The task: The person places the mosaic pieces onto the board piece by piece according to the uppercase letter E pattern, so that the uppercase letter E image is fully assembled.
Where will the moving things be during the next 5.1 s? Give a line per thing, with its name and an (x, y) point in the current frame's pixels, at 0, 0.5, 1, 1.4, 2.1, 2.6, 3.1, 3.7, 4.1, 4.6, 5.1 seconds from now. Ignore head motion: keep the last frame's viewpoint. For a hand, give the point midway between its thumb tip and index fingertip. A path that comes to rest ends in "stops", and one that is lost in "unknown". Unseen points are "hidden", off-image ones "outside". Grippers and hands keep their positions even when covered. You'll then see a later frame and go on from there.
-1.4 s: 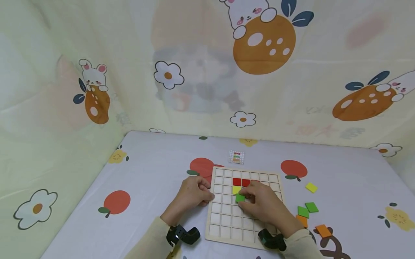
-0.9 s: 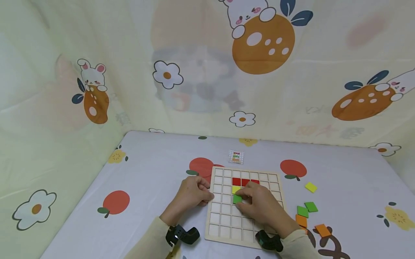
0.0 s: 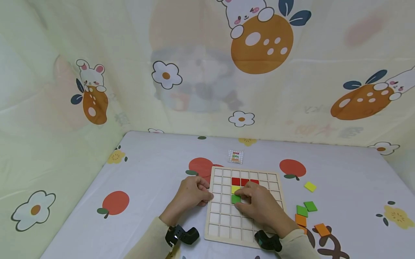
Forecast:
green square tile: (311, 206) (311, 206) (311, 206) (310, 206) (310, 206) (312, 208) (310, 208) (290, 202) (264, 199) (249, 199) (247, 200)
right hand: (240, 198) (240, 198) (253, 192) (280, 193) (310, 202) (313, 208) (313, 203) (294, 196) (269, 194) (255, 194) (254, 195)

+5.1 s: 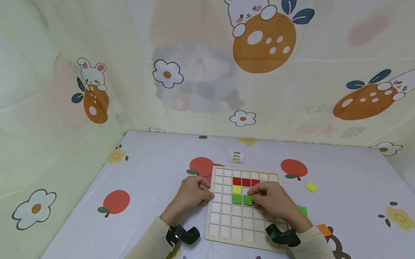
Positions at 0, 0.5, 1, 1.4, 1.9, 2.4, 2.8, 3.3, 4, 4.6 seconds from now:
green square tile: (303, 211) (303, 211) (303, 211) (302, 210) (301, 210) (300, 210) (297, 209) (292, 207) (291, 206) (293, 204)
right hand: (255, 195) (254, 195) (253, 195) (262, 193) (295, 199) (299, 207) (297, 207) (295, 204) stops

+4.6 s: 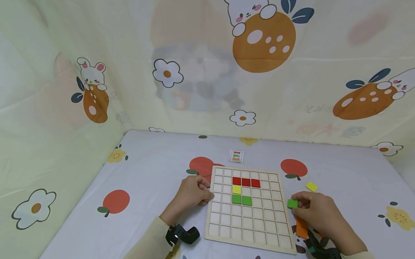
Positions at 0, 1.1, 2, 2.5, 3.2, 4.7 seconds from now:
green square tile: (292, 204) (268, 201) (259, 202) stops
right hand: (295, 202) (272, 201) (263, 202) (263, 202) (263, 202) (293, 184)

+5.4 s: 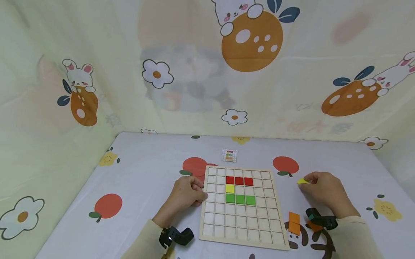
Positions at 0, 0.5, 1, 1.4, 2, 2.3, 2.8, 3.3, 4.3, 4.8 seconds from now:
yellow square tile: (303, 181) (295, 184) (289, 185) (291, 187) (268, 194) (253, 200) (240, 206) (233, 207) stops
right hand: (307, 182) (300, 181) (291, 184) (293, 187) (271, 195) (258, 201) (244, 206) (239, 208) stops

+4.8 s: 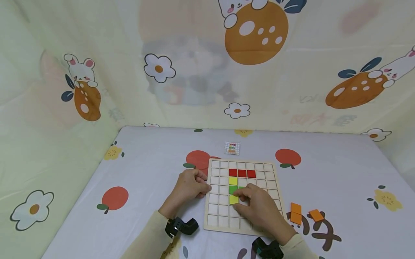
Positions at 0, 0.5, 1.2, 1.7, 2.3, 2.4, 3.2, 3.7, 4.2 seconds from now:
orange square tile: (316, 215) (316, 215) (316, 215) (316, 215) (317, 216) (317, 215) (310, 218) (294, 214) (255, 209)
right hand: (240, 199) (240, 198) (262, 190) (298, 196) (315, 211) (315, 212) (311, 217) (297, 213) (259, 208)

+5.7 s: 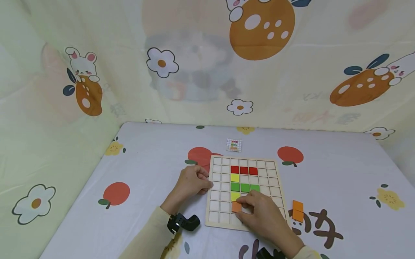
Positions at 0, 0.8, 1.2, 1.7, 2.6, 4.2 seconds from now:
right hand: (242, 206) (241, 206) (241, 206) (247, 202) (298, 202) (306, 206)

